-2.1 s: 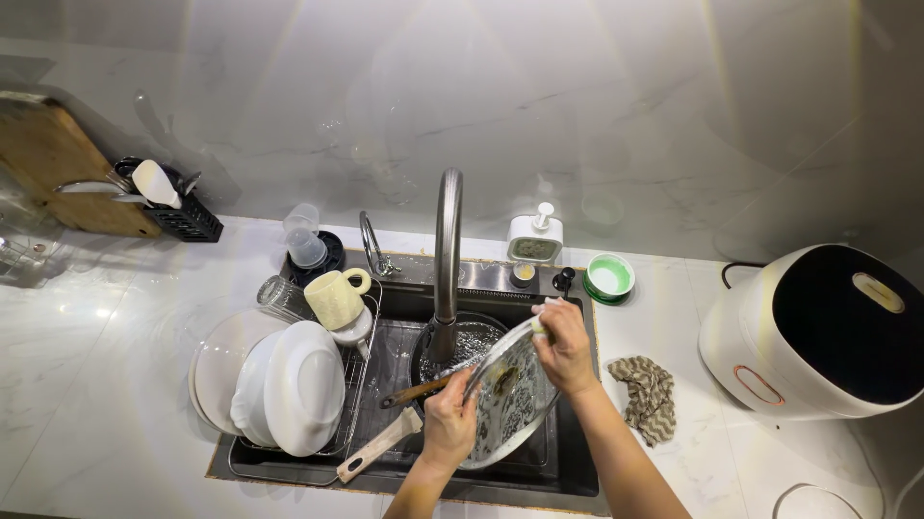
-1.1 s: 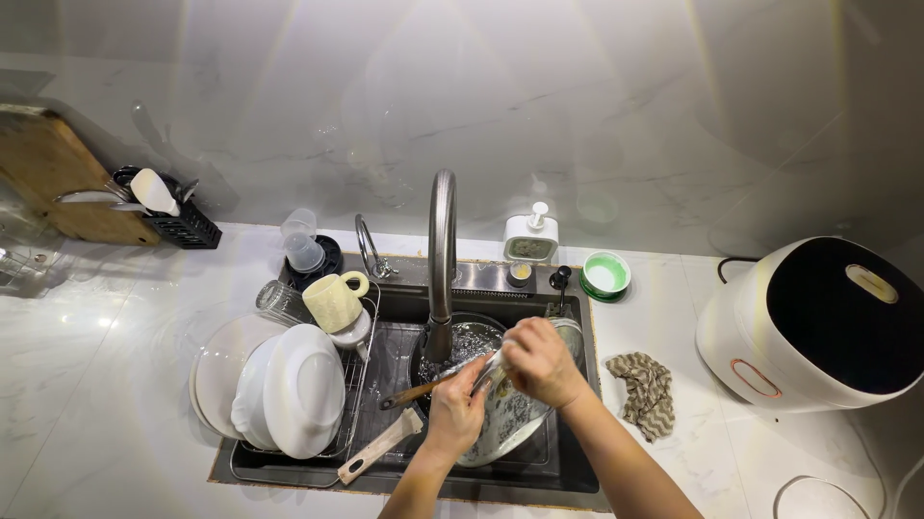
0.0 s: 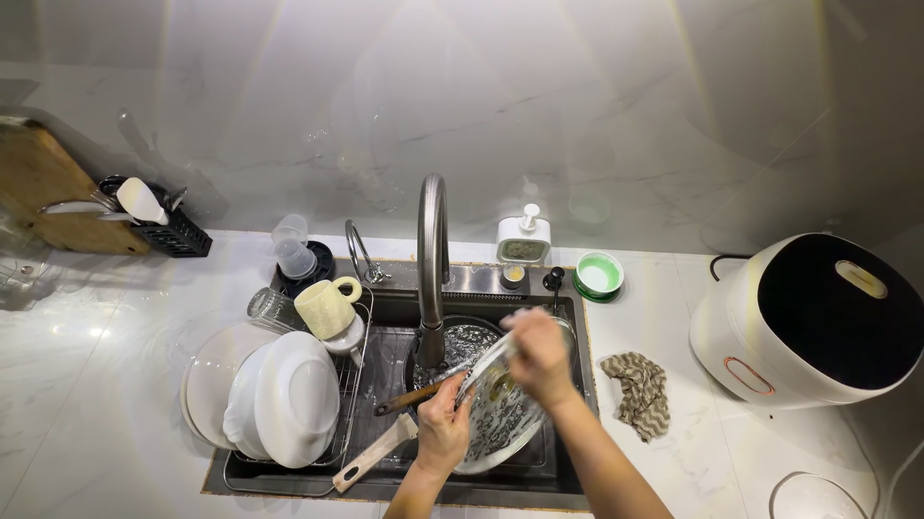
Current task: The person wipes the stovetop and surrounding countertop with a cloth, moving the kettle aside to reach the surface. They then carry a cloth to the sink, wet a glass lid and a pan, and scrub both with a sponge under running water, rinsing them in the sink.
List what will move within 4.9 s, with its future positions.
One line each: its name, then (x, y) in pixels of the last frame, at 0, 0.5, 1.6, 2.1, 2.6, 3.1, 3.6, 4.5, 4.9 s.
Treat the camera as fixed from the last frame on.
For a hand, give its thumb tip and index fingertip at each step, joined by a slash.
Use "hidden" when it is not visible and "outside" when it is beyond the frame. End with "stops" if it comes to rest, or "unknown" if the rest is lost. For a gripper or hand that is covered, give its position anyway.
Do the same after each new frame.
glass pan lid: (505, 396) (509, 393) (507, 388) (510, 402) (508, 390) (508, 403) (509, 379) (527, 375) (532, 386)
yellow-green sponge: (511, 340) (567, 346) (571, 332) (497, 356) (569, 356) (500, 376) (576, 338) (495, 357) (505, 338)
left hand: (470, 394)/(469, 371) (473, 393)/(472, 371) (456, 403)/(456, 387) (464, 400)/(461, 383) (463, 395)/(460, 377) (474, 386)/(478, 362) (450, 400)/(451, 385) (483, 371)/(473, 352) (488, 378)/(478, 357)
right hand: (515, 339)/(513, 342) (568, 335)/(570, 329) (568, 324)/(573, 321) (499, 361)/(496, 359) (576, 341)/(580, 337) (503, 368)/(500, 361) (584, 325)/(589, 324) (498, 396)/(492, 359) (507, 351)/(515, 340)

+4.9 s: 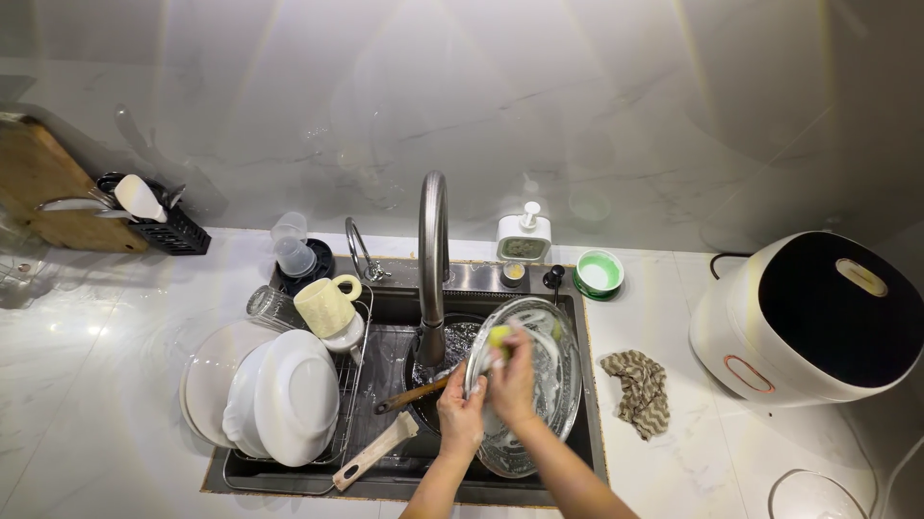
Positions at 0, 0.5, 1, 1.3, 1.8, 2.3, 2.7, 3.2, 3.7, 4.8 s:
glass pan lid: (525, 386) (510, 375) (514, 393) (525, 395) (529, 380) (529, 384) (544, 384) (616, 383) (667, 376) (708, 390)
yellow-green sponge: (498, 339) (534, 401) (516, 321) (480, 346) (476, 406) (562, 408) (547, 388) (685, 365) (726, 364) (745, 373)
left hand: (482, 379)/(471, 358) (474, 385)/(460, 359) (474, 406)/(465, 362) (473, 415)/(476, 366) (466, 381)/(473, 359) (481, 420)/(478, 375) (509, 422)/(512, 386) (606, 422)/(585, 372) (669, 399)/(655, 370) (700, 363)/(686, 360)
right hand: (501, 351)/(508, 340) (531, 405)/(538, 397) (514, 323)/(520, 317) (479, 363)/(478, 350) (485, 422)/(475, 407) (571, 428)/(562, 412) (555, 413)/(545, 395) (684, 378)/(687, 353) (727, 376)/(729, 353) (749, 386)/(751, 363)

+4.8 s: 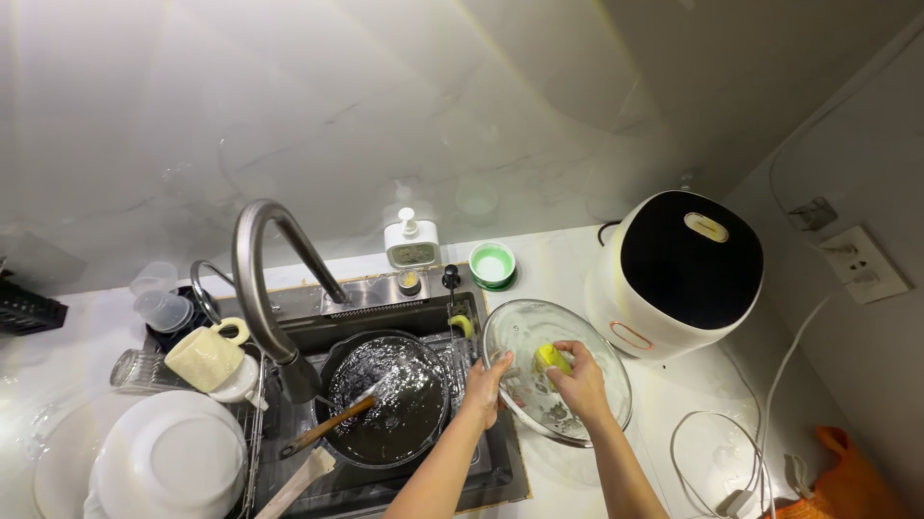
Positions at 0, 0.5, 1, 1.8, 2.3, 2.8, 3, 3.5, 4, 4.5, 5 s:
glass pan lid: (556, 372) (525, 370) stops
yellow-green sponge: (552, 359) (438, 350) (350, 356) (331, 377) (274, 375) (251, 365) (234, 393) (267, 338) (279, 364) (249, 397) (239, 403)
wooden-handled metal spatula: (348, 412) (348, 412) (280, 381) (282, 410) (308, 373) (295, 384) (280, 382) (321, 314) (314, 364) (341, 421) (338, 438)
left hand: (511, 353)/(510, 350) (417, 364)/(423, 363) (298, 372)/(301, 367) (297, 396)/(302, 376) (272, 390)/(282, 381) (242, 417)/(253, 404) (233, 409)/(251, 400) (272, 356)/(292, 353) (253, 376)/(259, 359) (198, 387)/(238, 355) (195, 376)/(230, 355)
right hand: (552, 372)/(559, 347) (439, 362)/(445, 330) (350, 368)/(355, 339) (326, 384)/(334, 364) (285, 387)/(278, 361) (247, 362)/(237, 343) (236, 388)/(222, 371) (277, 349)/(274, 323) (258, 370)/(264, 355) (244, 395)/(235, 374) (222, 421)/(230, 382)

